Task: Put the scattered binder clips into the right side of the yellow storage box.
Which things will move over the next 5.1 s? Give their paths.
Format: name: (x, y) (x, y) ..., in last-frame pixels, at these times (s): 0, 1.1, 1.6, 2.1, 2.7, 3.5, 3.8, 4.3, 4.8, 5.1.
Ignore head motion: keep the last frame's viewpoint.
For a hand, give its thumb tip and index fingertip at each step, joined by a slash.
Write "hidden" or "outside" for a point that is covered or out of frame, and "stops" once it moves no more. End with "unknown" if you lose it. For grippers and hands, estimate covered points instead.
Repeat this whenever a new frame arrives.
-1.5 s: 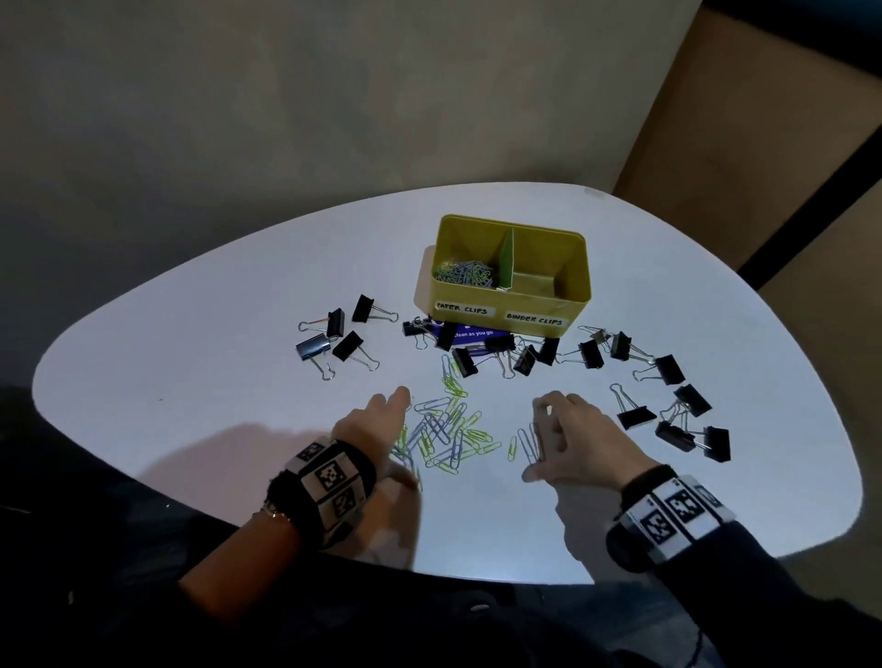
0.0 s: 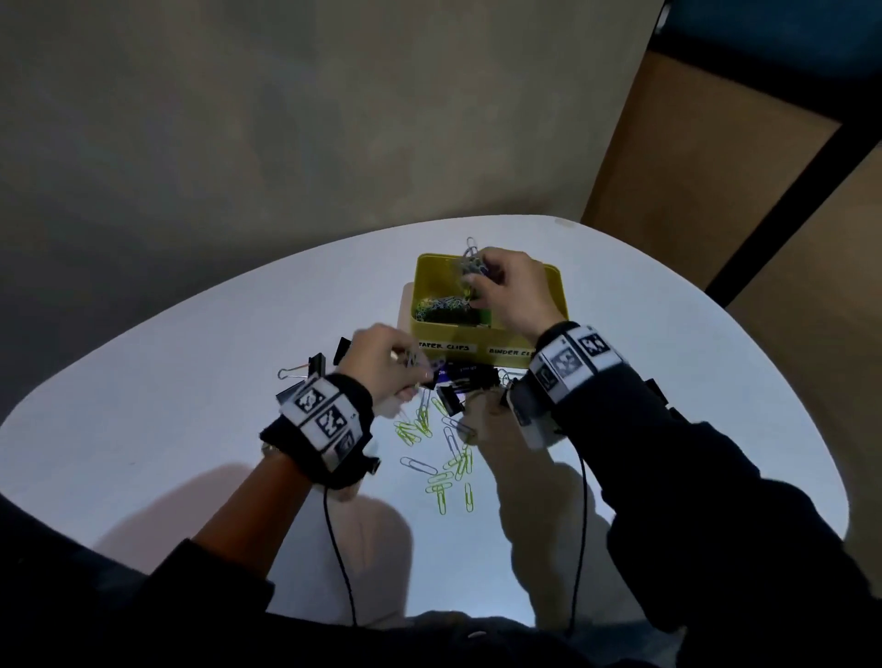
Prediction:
bunch of silver and green paper clips: (475, 263) (448, 308) hidden hidden hidden hidden hidden hidden hidden hidden
bunch of mostly green paper clips: (438, 448) (438, 448) (443, 454) (436, 442) (453, 305) (449, 311) stops
silver paper clip: hidden hidden hidden hidden (444, 444) (441, 450) (442, 450) (446, 450) (462, 293) hidden
left hand: (429, 374)/(425, 373) (421, 480)/(403, 416) (445, 478)/(433, 439) (423, 458)/(423, 449) (443, 324)/(437, 311) (423, 461)/(418, 453) (415, 445)/(418, 443) (430, 272)/(427, 273) (432, 433)/(473, 419) (430, 476)/(453, 481)
right hand: (466, 279)/(464, 274) (483, 453)/(459, 427) (449, 473)/(449, 433) (454, 441)/(455, 439) (481, 292)/(472, 276) (443, 454)/(442, 438) (448, 448)/(451, 446) (472, 451)/(462, 449) (484, 287)/(477, 270) (493, 298)/(485, 280)

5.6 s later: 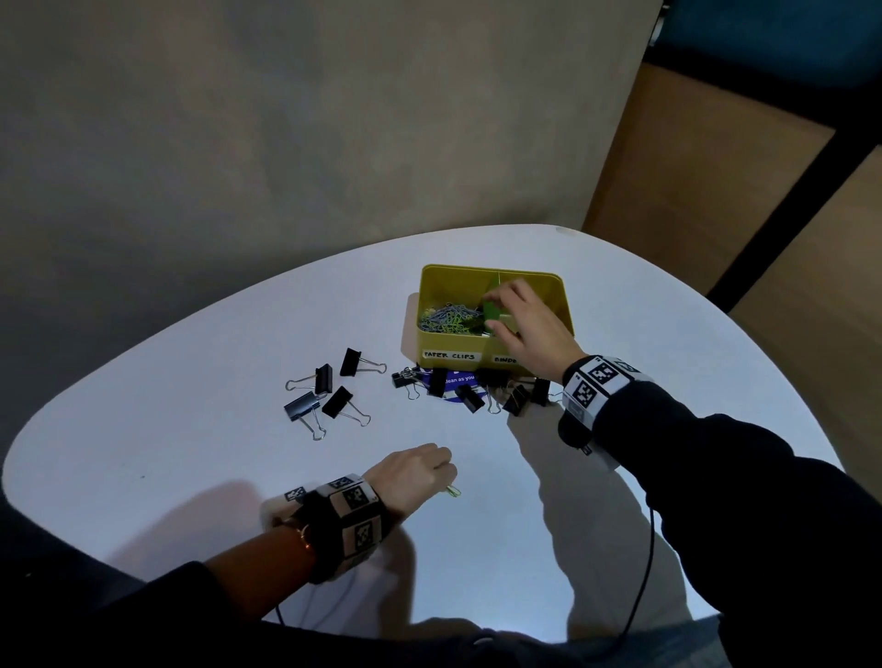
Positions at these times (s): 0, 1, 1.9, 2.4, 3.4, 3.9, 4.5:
black binder clip: (350, 362) (350, 362) (350, 362) (350, 362) (350, 362) (350, 362) (402, 381)
shiny blue-black binder clip: (302, 406) (302, 406) (302, 406) (302, 406) (302, 406) (302, 406) (341, 419)
small black binder clip: (404, 377) (404, 377) hidden hidden (397, 410) (405, 411) (414, 413)
black binder clip: (437, 381) (437, 381) (437, 381) (432, 393) (423, 418) (443, 431) (441, 434)
black binder clip: (517, 399) (517, 399) (517, 399) (517, 399) (465, 456) (456, 449) (456, 449)
black binder clip: hidden (579, 408) (579, 454) stops
black binder clip: (712, 471) (712, 471) (714, 466) (702, 460) (681, 448) stops
left hand: (414, 518)/(423, 504) (433, 294)/(432, 293) (412, 387)/(411, 364) (465, 430)/(462, 378) (473, 430)/(420, 387) (466, 431)/(446, 372) (417, 431)/(394, 392)
right hand: (485, 321)/(484, 297) (579, 410)/(577, 383) (628, 454)/(655, 434) (598, 456)/(607, 437) (580, 443)/(586, 442) (571, 364)/(572, 357) (556, 342)/(550, 302)

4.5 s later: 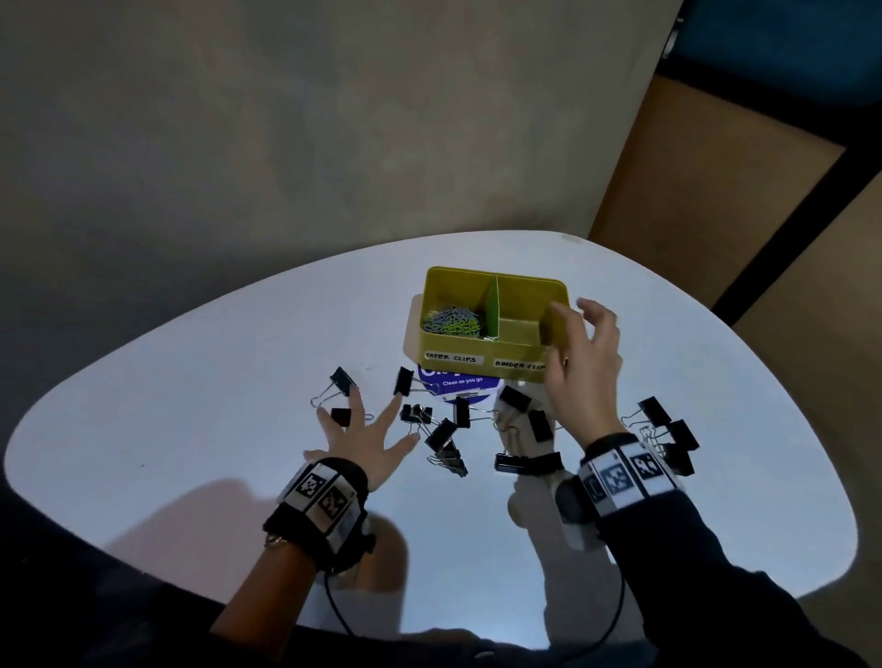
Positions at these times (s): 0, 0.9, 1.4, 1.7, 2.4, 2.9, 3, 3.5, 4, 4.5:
black binder clip: (404, 381) (437, 389) hidden hidden hidden hidden hidden hidden hidden hidden
black binder clip: (342, 380) (352, 385) (352, 385) (352, 385) (352, 385) (387, 381) hidden hidden hidden (363, 344)
black binder clip: (441, 435) (469, 432) (462, 421) (475, 407) hidden hidden hidden hidden hidden hidden
black binder clip: (514, 398) (514, 398) (514, 398) (514, 398) (514, 398) (473, 399) (478, 402) (481, 403) (481, 404) (438, 412)
black binder clip: (540, 426) (512, 436) (512, 425) (535, 315) (543, 327) hidden hidden hidden hidden hidden
black binder clip: (452, 460) (452, 460) (452, 460) (452, 460) (452, 460) (452, 460) (452, 460) (452, 460) (452, 460) (448, 434)
black binder clip: (546, 463) (546, 463) (546, 463) (546, 463) (552, 428) (504, 406) (521, 412) (564, 360) (528, 329) hidden
left hand: (417, 432)/(395, 392) (442, 445)/(463, 414) (452, 443)/(463, 405) (465, 430)/(476, 397) (496, 292)/(481, 258) (457, 413)/(436, 377) (443, 410)/(434, 381) (406, 398)/(421, 386) (422, 399)/(436, 382) (362, 369)/(377, 337)
right hand: (559, 349)/(554, 308) (497, 465)/(502, 433) (499, 445)/(507, 423) (522, 332)/(531, 310) (536, 436)/(554, 419) (493, 424)/(502, 395) (512, 425)/(514, 405) (547, 349)/(560, 329) (472, 406)/(460, 389) (415, 442)/(424, 437)

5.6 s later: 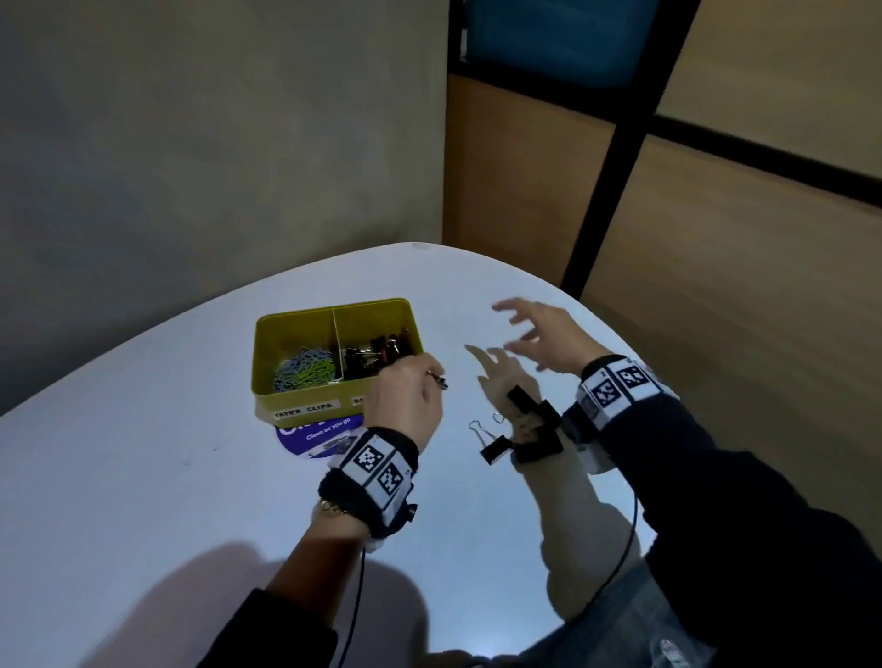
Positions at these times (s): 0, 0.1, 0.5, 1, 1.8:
black binder clip: (496, 449) (496, 449) (500, 435) (505, 419) hidden
black binder clip: (522, 399) (522, 399) (521, 410) (537, 416) (464, 398)
black binder clip: (547, 415) (547, 415) (549, 427) (542, 434) hidden
black binder clip: (531, 452) (531, 452) (527, 446) (515, 455) (493, 444)
left hand: (426, 378)/(439, 368) (490, 428)/(478, 385) (509, 464)/(519, 394) (484, 423)/(486, 404) (450, 388)/(440, 375)
right hand: (504, 344)/(494, 306) (542, 428)/(520, 370) (538, 465)/(535, 416) (534, 471)/(530, 411) (489, 428)/(497, 382)

